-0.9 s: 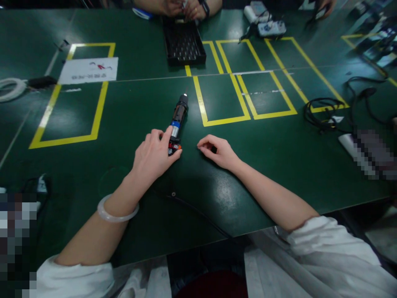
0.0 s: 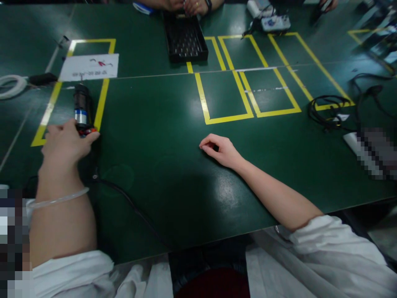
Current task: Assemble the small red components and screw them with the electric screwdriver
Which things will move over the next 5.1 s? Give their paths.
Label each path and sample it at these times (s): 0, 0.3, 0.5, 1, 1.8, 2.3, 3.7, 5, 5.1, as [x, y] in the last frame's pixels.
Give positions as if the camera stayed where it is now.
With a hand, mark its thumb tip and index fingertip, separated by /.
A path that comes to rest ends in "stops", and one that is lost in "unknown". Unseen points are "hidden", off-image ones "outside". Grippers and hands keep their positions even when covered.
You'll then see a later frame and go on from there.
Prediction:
black electric screwdriver with blue label: [108, 113] [81, 110] [80, 109] [77, 108] [77, 108] [77, 108] [77, 108] [94, 111] [105, 111]
small red and orange component: [114, 135] [93, 131] [93, 131] [94, 131] [101, 119] [201, 151] [197, 151] stops
right hand: [203, 148]/[201, 150] [203, 148]/[201, 149] [203, 148]/[201, 149] [203, 148]/[201, 150] [203, 148]/[201, 150] [198, 157]/[197, 150] [199, 154]/[199, 150] stops

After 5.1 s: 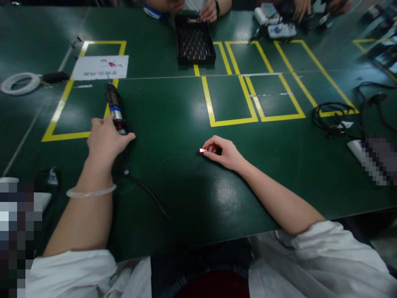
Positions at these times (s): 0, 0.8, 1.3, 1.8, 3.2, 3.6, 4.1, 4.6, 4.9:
black electric screwdriver with blue label: [117, 110] [201, 128] [202, 128] [203, 127] [96, 107] [94, 106] [101, 107] stops
small red and orange component: [202, 151] [202, 149] [201, 150] [201, 150] [98, 126] [93, 127] [98, 116] [201, 154] [202, 153]
left hand: [139, 134]/[116, 120] [199, 156]/[195, 133] [200, 157]/[195, 133] [202, 154]/[195, 132] [111, 126]/[92, 118] [106, 128]/[89, 119] [131, 116]/[125, 112] [201, 158]/[204, 139] [199, 150]/[203, 144]

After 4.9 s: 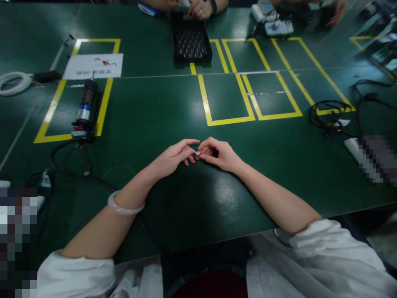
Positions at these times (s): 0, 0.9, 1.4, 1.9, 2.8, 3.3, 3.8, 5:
black electric screwdriver with blue label: [86, 108] [86, 108] [86, 108] [86, 108] [86, 108] [107, 109] [124, 110] [195, 129]
left hand: [195, 150]/[200, 144] [200, 157]/[197, 152] [199, 158]/[194, 151] [199, 159]/[195, 151] [130, 126]/[111, 110] unknown

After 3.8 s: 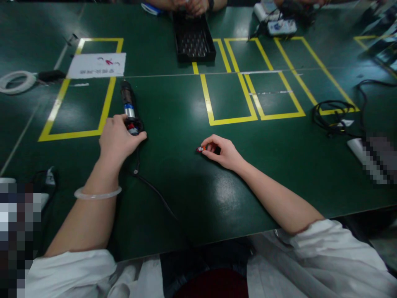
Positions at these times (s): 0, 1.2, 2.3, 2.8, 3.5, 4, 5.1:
black electric screwdriver with blue label: [130, 108] [198, 128] [157, 111] [87, 110] [81, 110] stops
small red and orange component: [201, 149] [200, 150] [150, 133] [92, 129] [79, 109] [205, 153] [205, 151]
left hand: [147, 133]/[128, 117] [199, 158]/[194, 135] [159, 134]/[144, 117] [109, 127]/[88, 118] [91, 115]/[86, 112] [206, 152]/[206, 136] [205, 153]/[202, 151]
right hand: [203, 152]/[202, 148] [205, 151]/[203, 152] [206, 150]/[203, 149] [205, 151]/[203, 150] [204, 151]/[203, 151] [201, 161]/[200, 152] [203, 156]/[204, 150]

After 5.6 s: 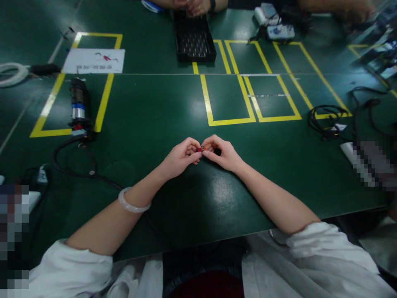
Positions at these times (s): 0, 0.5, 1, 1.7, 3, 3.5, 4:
black electric screwdriver with blue label: [79, 107] [79, 107] [79, 107] [79, 107] [78, 107] [112, 108] [150, 110]
left hand: [204, 155]/[200, 150] [203, 152]/[199, 148] [201, 155]/[197, 147] [202, 154]/[198, 148] [107, 123]/[75, 115] unknown

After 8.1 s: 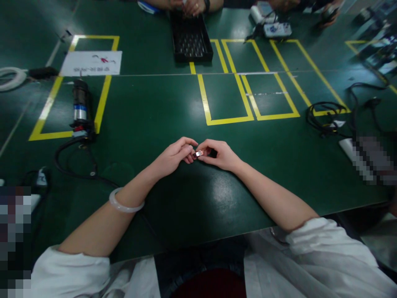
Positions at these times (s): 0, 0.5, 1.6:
left hand: [195, 147]/[198, 146] [200, 156]/[197, 153] [198, 157]/[194, 149]

